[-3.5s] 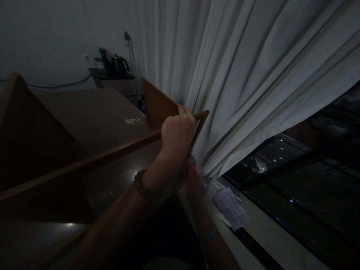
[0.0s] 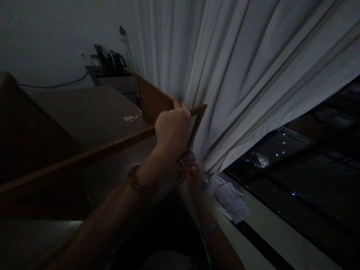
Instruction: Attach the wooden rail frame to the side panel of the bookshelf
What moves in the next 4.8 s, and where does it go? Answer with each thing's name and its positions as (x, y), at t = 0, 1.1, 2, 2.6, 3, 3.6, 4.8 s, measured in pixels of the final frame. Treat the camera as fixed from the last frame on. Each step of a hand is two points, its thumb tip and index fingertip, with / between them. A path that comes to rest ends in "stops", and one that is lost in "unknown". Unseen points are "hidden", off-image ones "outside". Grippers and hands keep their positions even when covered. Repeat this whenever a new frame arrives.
right hand: (184, 168)/(187, 165) (189, 165)/(188, 164) (191, 165)/(182, 165) (182, 171)/(181, 167) (184, 169)/(181, 162) (186, 166)/(185, 158) (227, 79)/(213, 73)

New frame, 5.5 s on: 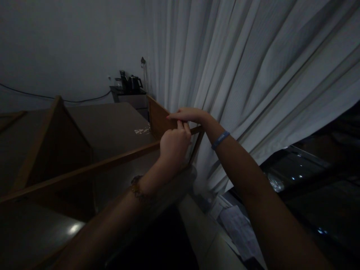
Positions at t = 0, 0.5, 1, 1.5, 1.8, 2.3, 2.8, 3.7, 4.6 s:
right hand: (166, 117)/(176, 125) (172, 120)/(176, 125) (173, 121)/(176, 125) (172, 121)/(176, 125) (172, 122)/(176, 124) (172, 121)/(176, 125) (172, 121)/(174, 124) (194, 104)/(192, 101) (191, 175)/(190, 177)

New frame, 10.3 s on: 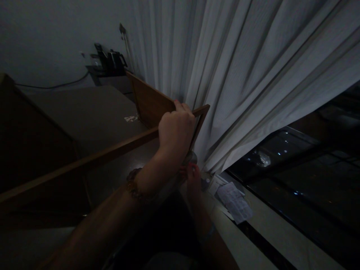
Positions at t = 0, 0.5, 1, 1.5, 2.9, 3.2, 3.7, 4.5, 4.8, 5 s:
right hand: (190, 163)/(188, 165) (192, 164)/(184, 165) (191, 164)/(188, 163) (190, 163)/(188, 170) (187, 166)/(188, 170) (191, 164)/(185, 166) (187, 168)/(186, 164) (190, 168)/(188, 168) (191, 167)/(190, 164) (192, 166)/(197, 160)

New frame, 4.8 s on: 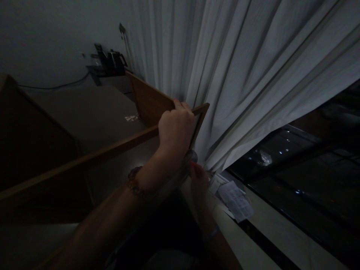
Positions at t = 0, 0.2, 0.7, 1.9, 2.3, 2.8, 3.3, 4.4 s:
wooden side panel: (151, 102) (151, 102) (151, 103) (156, 105) stops
left hand: (186, 116)/(184, 108) (186, 116)/(183, 109) (186, 115)/(184, 109) (190, 123)/(183, 109) (191, 122)/(183, 109) (191, 124)/(183, 109) stops
right hand: (191, 166)/(190, 163) (192, 165)/(197, 159) (187, 168)/(185, 166) (186, 167)/(187, 164) (188, 168)/(186, 169) (190, 169)/(187, 166) stops

